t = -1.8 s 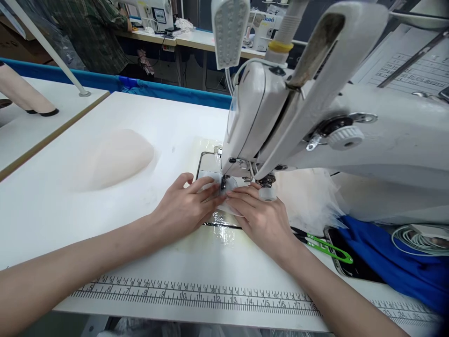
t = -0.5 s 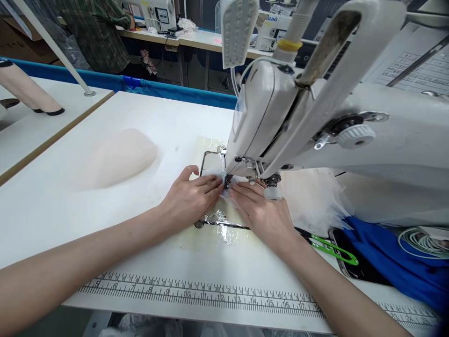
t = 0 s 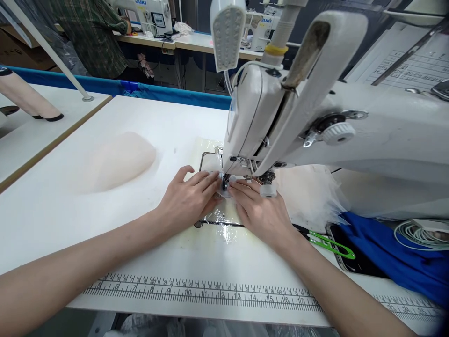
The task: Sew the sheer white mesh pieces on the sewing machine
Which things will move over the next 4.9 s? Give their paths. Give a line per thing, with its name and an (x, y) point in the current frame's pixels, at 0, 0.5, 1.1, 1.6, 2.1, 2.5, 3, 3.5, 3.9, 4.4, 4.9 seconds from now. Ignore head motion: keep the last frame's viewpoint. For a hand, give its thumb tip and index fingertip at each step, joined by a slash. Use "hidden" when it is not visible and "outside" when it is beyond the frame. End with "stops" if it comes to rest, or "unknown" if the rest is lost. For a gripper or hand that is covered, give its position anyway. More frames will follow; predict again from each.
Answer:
sheer white mesh piece: (223, 190) (224, 197) (226, 198) (227, 197) (227, 196) (223, 202) (224, 203) (224, 197) (223, 195) (222, 195) (223, 191)
left hand: (220, 195)/(223, 184) (220, 199)/(218, 196) (223, 211)/(226, 195) (224, 212)/(226, 195) (226, 227)/(228, 196) (221, 214)/(224, 207) (216, 215)/(225, 203) (216, 211)/(227, 199) (218, 211)/(226, 201) (223, 215)/(224, 198) (223, 213)/(224, 193)
right hand: (241, 197)/(230, 189) (252, 206)/(229, 207) (237, 200)/(234, 187) (235, 200)/(233, 192) (237, 202)/(232, 197) (228, 222)/(230, 207) (237, 214)/(228, 214) (237, 208)/(228, 207) (235, 209)/(226, 205) (230, 208)/(226, 201) (230, 203)/(227, 196)

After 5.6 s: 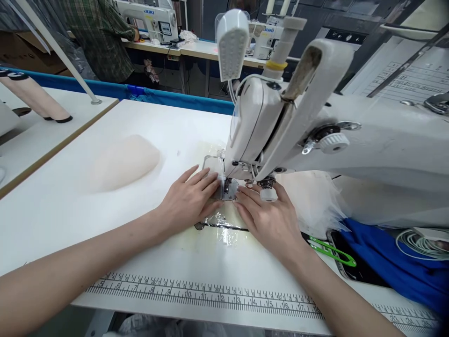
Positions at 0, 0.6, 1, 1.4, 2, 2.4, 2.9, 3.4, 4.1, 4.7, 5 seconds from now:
sheer white mesh piece: (223, 181) (217, 195) (224, 218) (220, 241) (217, 245) (220, 243) (221, 243) (228, 237) (227, 227) (229, 220) (229, 218)
left hand: (223, 201)/(222, 181) (209, 202)/(202, 194) (216, 203)/(215, 206) (223, 215)/(217, 211) (220, 218)/(226, 224) (219, 212)/(228, 211) (219, 214)/(218, 220) (221, 215)/(223, 210) (222, 214)/(229, 207) (226, 211)/(228, 201) (226, 212)/(229, 200)
right hand: (240, 201)/(238, 193) (251, 223)/(244, 245) (230, 213)/(224, 199) (224, 211)/(224, 217) (230, 216)/(227, 220) (233, 218)/(227, 211) (234, 219)/(224, 216) (237, 209)/(231, 215) (234, 208)/(231, 196) (235, 200)/(234, 188) (235, 201)/(233, 188)

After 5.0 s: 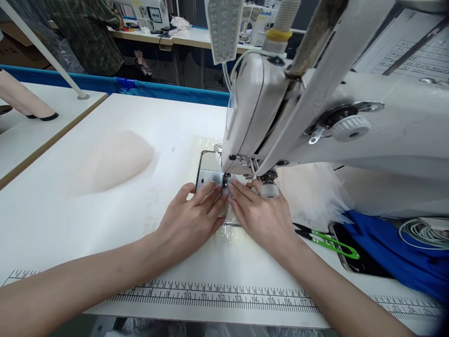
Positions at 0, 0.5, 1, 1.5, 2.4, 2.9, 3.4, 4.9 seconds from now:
sheer white mesh piece: (228, 214) (228, 209) (230, 208) (230, 198) (226, 201) (227, 199) (226, 197) (225, 196)
left hand: (225, 209)/(228, 196) (224, 207)/(228, 191) (215, 208)/(227, 199) (220, 188)/(225, 194) (216, 212)/(230, 205) (217, 209)/(229, 202) (220, 208)/(227, 196) (221, 206)/(224, 191)
right hand: (234, 196)/(232, 183) (237, 194)/(233, 181) (243, 208)/(238, 215) (240, 191)/(238, 193) (239, 208)/(230, 211) (241, 206)/(230, 208) (232, 204)/(230, 198) (230, 201)/(231, 187)

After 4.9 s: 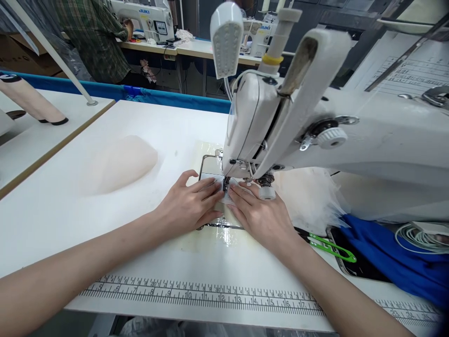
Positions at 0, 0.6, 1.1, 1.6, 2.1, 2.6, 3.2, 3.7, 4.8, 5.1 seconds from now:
sheer white mesh piece: (225, 198) (232, 203) (224, 200) (226, 197) (227, 196) (223, 196) (225, 198) (221, 195) (220, 193) (220, 187)
left hand: (222, 208)/(225, 194) (219, 210)/(219, 194) (224, 211)/(228, 198) (226, 219)/(228, 196) (227, 218)/(228, 195) (219, 215)/(223, 199) (224, 200)/(225, 198) (216, 214)/(226, 204) (217, 217)/(224, 207) (217, 211)/(225, 200)
right hand: (230, 203)/(231, 190) (260, 202)/(244, 202) (244, 215)/(226, 207) (251, 207)/(231, 200) (250, 208)/(231, 194) (239, 202)/(229, 204) (232, 201)/(229, 203) (227, 214)/(226, 206) (229, 211)/(227, 203) (229, 205)/(227, 198)

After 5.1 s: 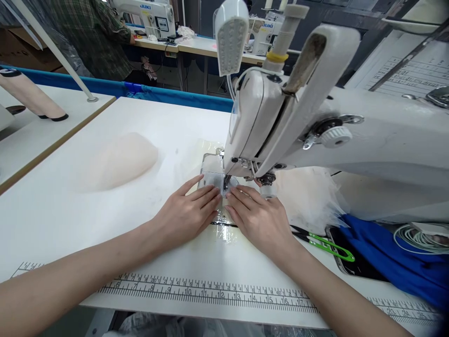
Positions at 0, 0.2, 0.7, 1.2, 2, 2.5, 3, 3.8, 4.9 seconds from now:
sheer white mesh piece: (221, 185) (221, 180) (213, 177) (179, 216) (125, 157) (136, 158) (128, 160) stops
sheer white mesh piece: hidden hidden hidden hidden hidden hidden hidden (304, 197) (307, 210)
left hand: (218, 209)/(225, 199) (219, 203)/(226, 191) (203, 182)/(206, 183) (158, 196)/(156, 211) (92, 127)/(105, 137) (115, 137)/(122, 134) (116, 134)/(129, 130) (251, 258)/(260, 252) (248, 256)/(248, 250)
right hand: (230, 204)/(228, 196) (230, 201)/(229, 194) (240, 201)/(231, 193) (180, 188)/(164, 208) (125, 140)/(131, 147) (152, 145)/(146, 143) (167, 192)/(157, 190) (335, 197)/(312, 194) (362, 251)/(325, 238)

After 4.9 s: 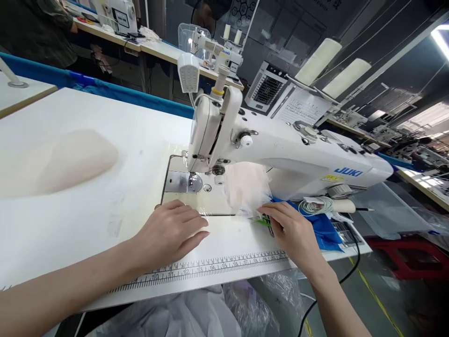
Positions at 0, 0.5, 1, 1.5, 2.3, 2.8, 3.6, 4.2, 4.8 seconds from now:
sheer white mesh piece: (248, 195) (211, 218) (200, 212) (186, 211) (190, 217) (191, 219) (188, 221) (194, 216) (196, 214)
left hand: (205, 230)/(206, 228) (202, 224)/(211, 217) (194, 209)/(195, 206) (187, 198)/(183, 197) (182, 199)/(182, 202) (186, 199)/(183, 202) (181, 206)/(181, 202) (189, 214)/(191, 201) (188, 214)/(191, 204)

